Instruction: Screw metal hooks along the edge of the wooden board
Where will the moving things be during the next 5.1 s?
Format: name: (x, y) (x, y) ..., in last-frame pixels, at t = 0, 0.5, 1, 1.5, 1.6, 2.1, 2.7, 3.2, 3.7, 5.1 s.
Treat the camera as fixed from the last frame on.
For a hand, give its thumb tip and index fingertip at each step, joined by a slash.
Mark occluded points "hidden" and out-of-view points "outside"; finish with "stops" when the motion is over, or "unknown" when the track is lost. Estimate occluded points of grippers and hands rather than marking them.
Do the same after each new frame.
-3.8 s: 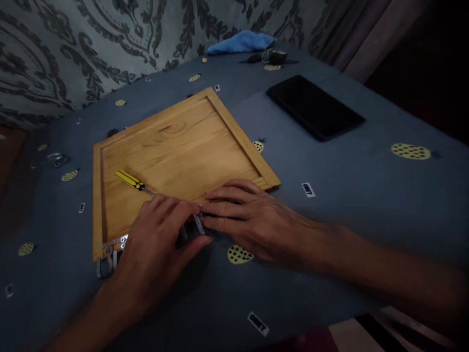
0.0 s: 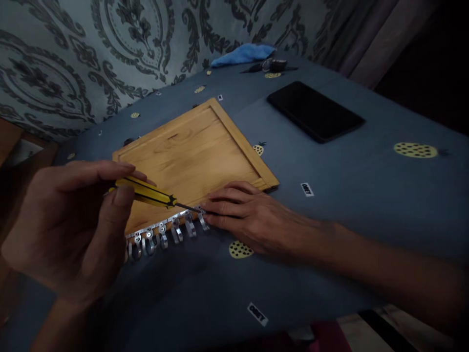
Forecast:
yellow and black screwdriver: (158, 198) (161, 196) (164, 194) (168, 193) (169, 193) (155, 197) (148, 202) (147, 205) (148, 207) (170, 197)

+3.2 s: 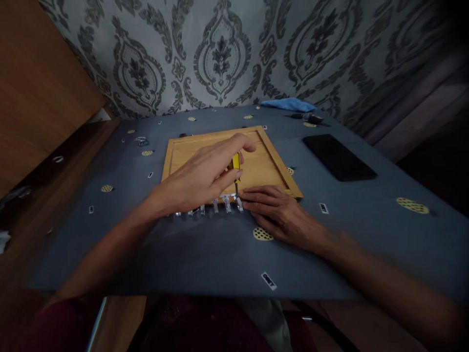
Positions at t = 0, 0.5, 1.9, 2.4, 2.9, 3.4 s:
yellow and black screwdriver: (237, 167) (236, 168) (249, 164) stops
left hand: (239, 170)/(257, 155) (241, 169)/(250, 148) (249, 167)/(260, 141) (249, 171)/(261, 140) (249, 168)/(259, 142) (253, 170)/(263, 135)

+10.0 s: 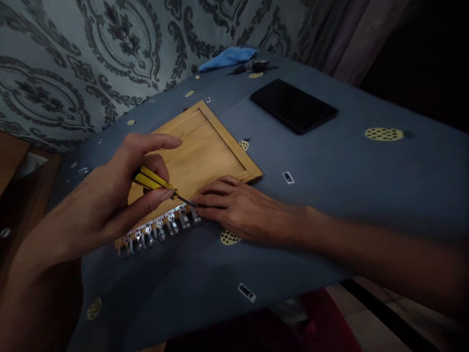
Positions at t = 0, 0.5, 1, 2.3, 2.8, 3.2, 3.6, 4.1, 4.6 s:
yellow and black screwdriver: (163, 188) (162, 190) (159, 189) (168, 199) (171, 189) (163, 195) (172, 191) (168, 191) (164, 187)
left hand: (173, 202)/(178, 144) (176, 192)/(181, 144) (167, 193)/(165, 137) (143, 131)/(174, 146) (177, 134)/(181, 146) (119, 116)/(161, 148) (172, 132)/(188, 160) (157, 132)/(173, 146) (136, 112)/(164, 141)

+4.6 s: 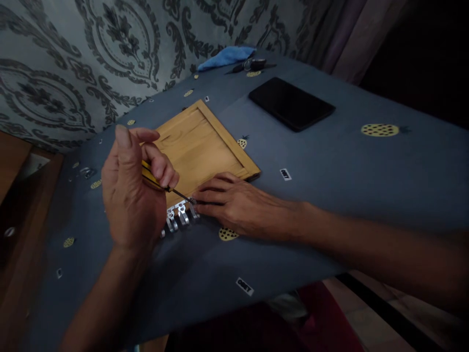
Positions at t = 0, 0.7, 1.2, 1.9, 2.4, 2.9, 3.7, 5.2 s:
yellow and black screwdriver: (160, 183) (161, 184) (144, 179) (161, 185) (163, 186) (147, 185) (162, 187) (157, 186)
left hand: (132, 110)/(160, 139) (129, 110)/(166, 147) (90, 110)/(143, 141) (128, 119)/(164, 149) (160, 134)/(177, 145) (127, 131)/(146, 139) (152, 136)/(163, 137) (117, 118)/(150, 136)

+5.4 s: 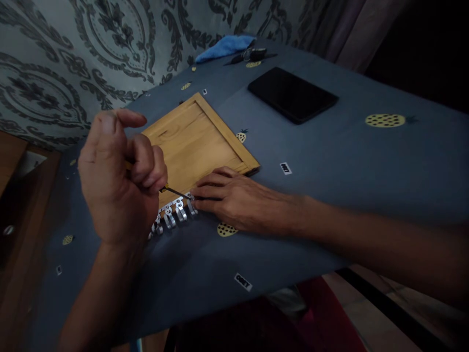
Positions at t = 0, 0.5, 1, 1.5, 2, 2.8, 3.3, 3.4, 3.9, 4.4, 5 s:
yellow and black screwdriver: (152, 182) (157, 182) (166, 177) (154, 176) (150, 180) (154, 182) (163, 179) (163, 177) (166, 177) (134, 179) (153, 186)
left hand: (108, 109)/(142, 128) (124, 101)/(159, 134) (174, 101)/(191, 132) (116, 93)/(164, 127) (99, 106)/(145, 127) (109, 124)/(146, 134) (150, 116)/(175, 128) (161, 119)/(178, 126) (182, 135)/(201, 132) (100, 110)/(102, 99) (146, 140)/(153, 130)

